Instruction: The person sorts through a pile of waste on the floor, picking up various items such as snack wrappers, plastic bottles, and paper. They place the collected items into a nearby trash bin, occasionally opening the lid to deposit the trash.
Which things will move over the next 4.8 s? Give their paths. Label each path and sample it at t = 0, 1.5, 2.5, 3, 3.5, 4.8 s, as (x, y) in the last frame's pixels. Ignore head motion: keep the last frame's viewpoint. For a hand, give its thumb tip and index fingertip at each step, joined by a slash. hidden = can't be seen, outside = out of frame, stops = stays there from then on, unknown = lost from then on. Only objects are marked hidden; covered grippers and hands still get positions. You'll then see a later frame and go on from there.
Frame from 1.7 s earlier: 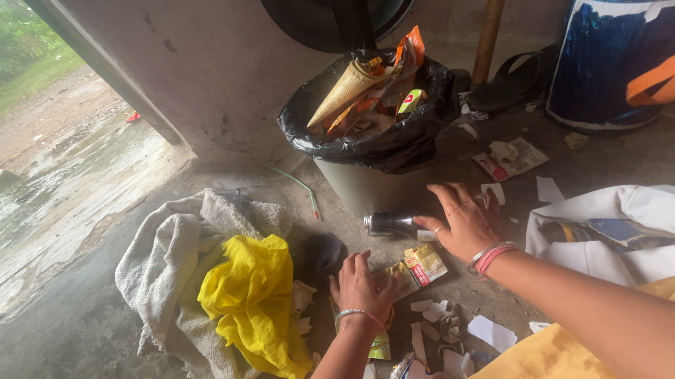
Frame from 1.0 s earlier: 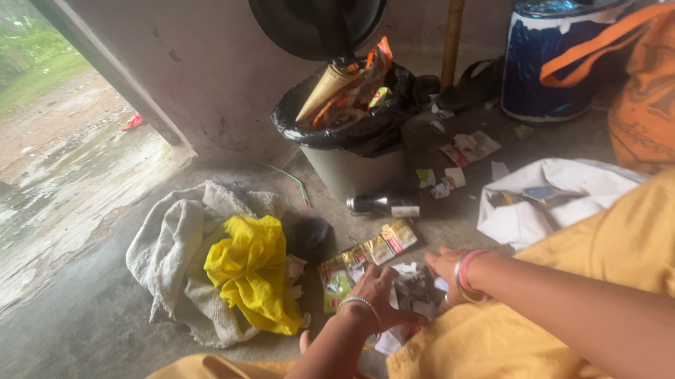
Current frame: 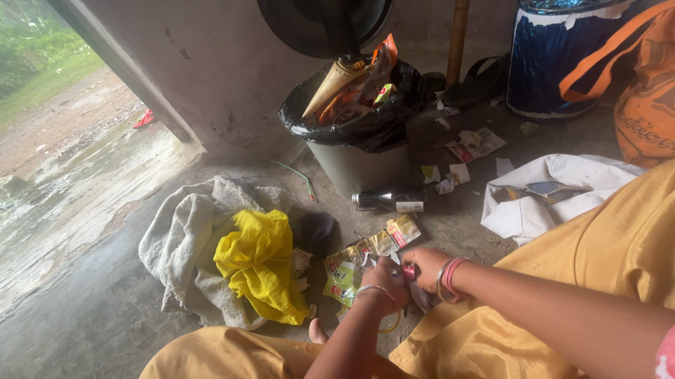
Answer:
bunch of torn paper scraps: (406, 278) (323, 68) (347, 111) stops
red and green biscuit wrapper: (342, 282) (342, 282) (342, 282) (342, 282) (363, 268) (385, 231)
left hand: (410, 280)/(391, 268) (317, 30)/(328, 48) (312, 88)/(305, 84) (359, 237)/(343, 230) (369, 304)/(346, 271) (351, 233)/(339, 239)
right hand: (421, 282)/(404, 268) (332, 57)/(320, 55) (335, 69)/(329, 72) (359, 235)/(356, 227) (377, 264)/(371, 251) (393, 231)/(391, 227)

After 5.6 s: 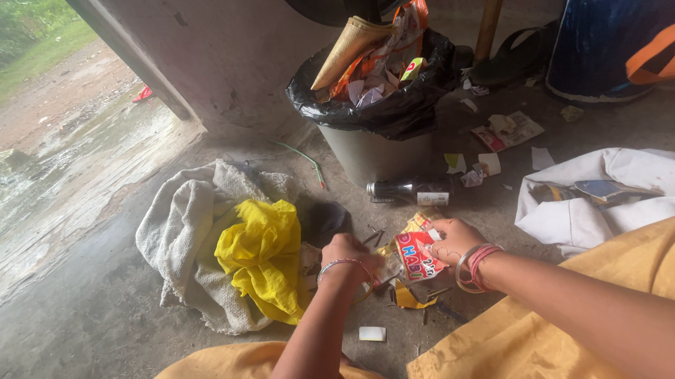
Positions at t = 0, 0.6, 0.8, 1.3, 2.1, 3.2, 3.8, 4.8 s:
red and green biscuit wrapper: (419, 256) (422, 241) (435, 236) (437, 256) (427, 242) (424, 243) (417, 207) (409, 225)
cream paper scrap: (489, 163) (489, 163) (489, 163) (489, 163) (489, 163) (489, 163) (489, 163) (503, 178)
left hand: (385, 259)/(369, 258) (410, 252)/(410, 223) (410, 257)/(408, 238) (410, 292)/(413, 278) (421, 249)/(410, 214) (392, 289)/(386, 284) (414, 200)/(410, 196) (409, 215)/(406, 212)
right hand: (428, 250)/(425, 235) (423, 246)/(412, 246) (444, 234)/(446, 226) (441, 249)/(442, 246) (421, 226)/(416, 236) (423, 249)/(424, 235) (443, 194)/(437, 188) (490, 214)/(474, 203)

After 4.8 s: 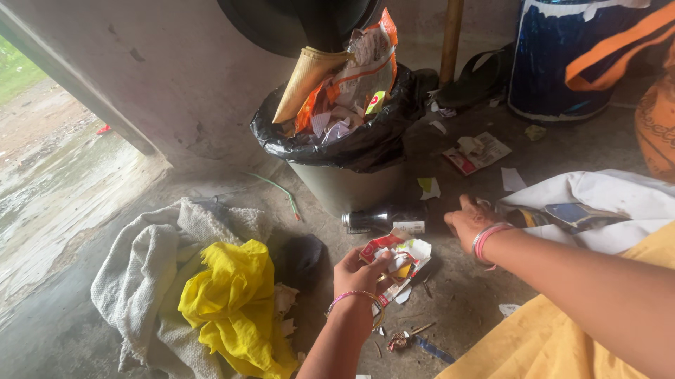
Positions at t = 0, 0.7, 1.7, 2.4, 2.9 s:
red and green biscuit wrapper: (388, 261) (376, 268) (375, 271) (357, 256) (302, 102)
cream paper scrap: (480, 204) (404, 258) hidden hidden hidden
crumpled white paper scrap: hidden (428, 269) (365, 258) (350, 245) (293, 88)
left hand: (388, 251)/(385, 247) (376, 264)/(371, 256) (368, 260)/(365, 257) (355, 246)/(348, 245) (298, 97)/(291, 90)
right hand: (471, 241)/(454, 230) (422, 260)/(417, 257) (387, 261)/(391, 253) (392, 249)/(389, 239) (329, 109)/(314, 80)

